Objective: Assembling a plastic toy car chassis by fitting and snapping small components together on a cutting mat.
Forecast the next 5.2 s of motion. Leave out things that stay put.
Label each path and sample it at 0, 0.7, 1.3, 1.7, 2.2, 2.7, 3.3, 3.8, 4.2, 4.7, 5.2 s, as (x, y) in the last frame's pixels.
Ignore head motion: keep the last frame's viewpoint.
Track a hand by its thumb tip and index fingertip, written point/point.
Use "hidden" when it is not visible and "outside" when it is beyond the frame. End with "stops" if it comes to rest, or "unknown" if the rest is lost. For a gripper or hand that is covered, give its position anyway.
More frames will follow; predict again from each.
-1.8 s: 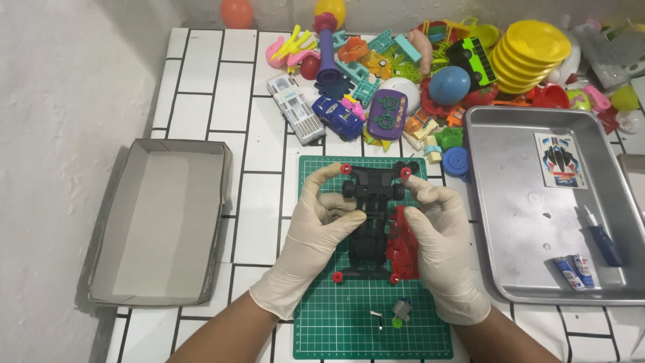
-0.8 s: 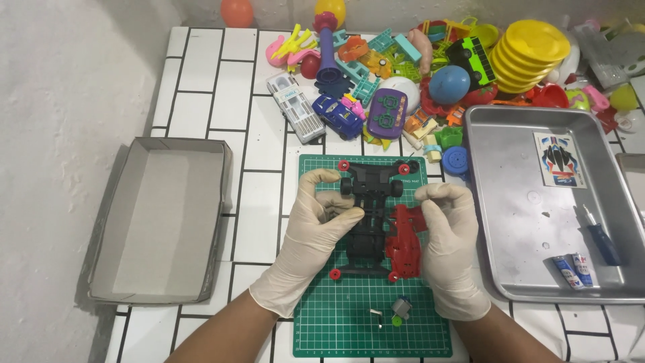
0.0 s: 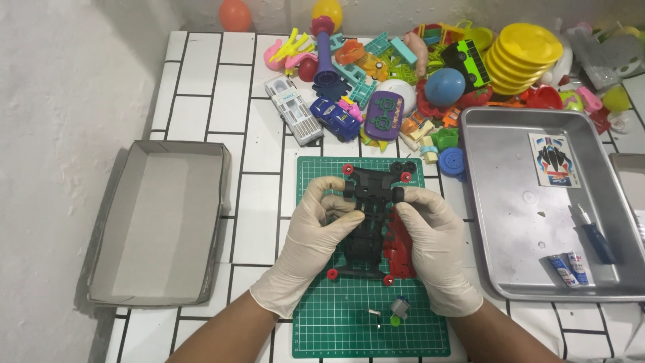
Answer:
black toy car chassis with red rollers: (369, 220) (358, 214) (336, 218) (341, 227) (350, 229) (351, 227) (354, 229) (352, 228) (349, 231) (350, 239) (350, 239)
black wheel with metal axle: (410, 166) (410, 166) (426, 168) (438, 169) (450, 178) (442, 182) (448, 186) (449, 183) (451, 183) (457, 185) (457, 186)
small black wheel: (397, 166) (397, 166) (397, 166) (397, 166) (397, 166) (397, 166) (397, 166) (397, 166) (397, 166) (397, 166) (383, 170)
left hand: (366, 214)/(347, 188) (359, 208)/(331, 183) (328, 211)/(316, 199) (337, 224)/(328, 211) (344, 227)/(337, 216) (349, 227)/(342, 214) (355, 228)/(352, 212) (363, 232)/(354, 208) (365, 234)/(350, 216) (417, 186)/(425, 158) (412, 165)/(413, 164)
right hand: (397, 204)/(400, 194) (424, 194)/(428, 181) (411, 192)/(395, 154) (436, 190)/(452, 147) (442, 182)/(456, 159) (436, 181)/(440, 159) (444, 187)/(444, 169) (446, 185)/(447, 168) (449, 185)/(451, 169) stops

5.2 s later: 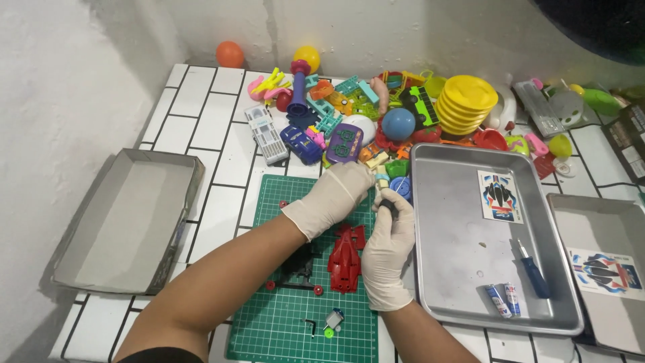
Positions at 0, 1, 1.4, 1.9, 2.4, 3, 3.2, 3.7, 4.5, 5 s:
black wheel with metal axle: (388, 206) (374, 217) (374, 222) (362, 229) (358, 228) (360, 219) (360, 219) (356, 219) (370, 201) (369, 205)
small black wheel: (342, 191) (289, 192) (295, 199) (303, 204) (306, 207) (311, 212) (312, 212) (314, 215) (331, 188) (328, 201)
left hand: (363, 189)/(364, 188) (293, 194)/(290, 176) (298, 199)/(297, 179) (298, 203)/(300, 186) (301, 207)/(304, 190) (305, 213)/(308, 192) (306, 215)/(309, 192) (307, 216)/(311, 195) (303, 207)/(297, 176) (298, 201)/(295, 180)
right hand: (383, 207)/(384, 191) (352, 212)/(361, 193) (356, 222)/(356, 195) (346, 231)/(349, 211) (341, 231)/(346, 211) (347, 220)/(346, 201) (348, 220)/(346, 201) (343, 221)/(340, 202) (357, 207)/(362, 190) (359, 210)/(363, 196)

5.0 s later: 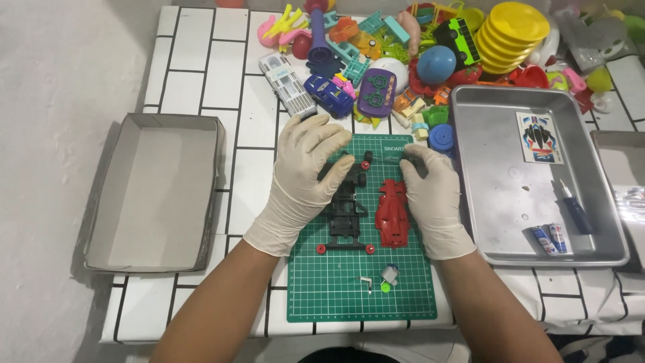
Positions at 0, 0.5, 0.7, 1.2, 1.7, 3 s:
left hand: (357, 157)/(352, 134) (367, 170)/(364, 147) (380, 190)/(377, 171) (361, 291)/(355, 277) (362, 282)/(356, 279) (346, 249)/(350, 206)
right hand: (404, 163)/(408, 148) (412, 161)/(415, 145) (433, 165)/(422, 155) (406, 274)/(397, 258) (403, 294)/(395, 274) (371, 253)/(372, 249)

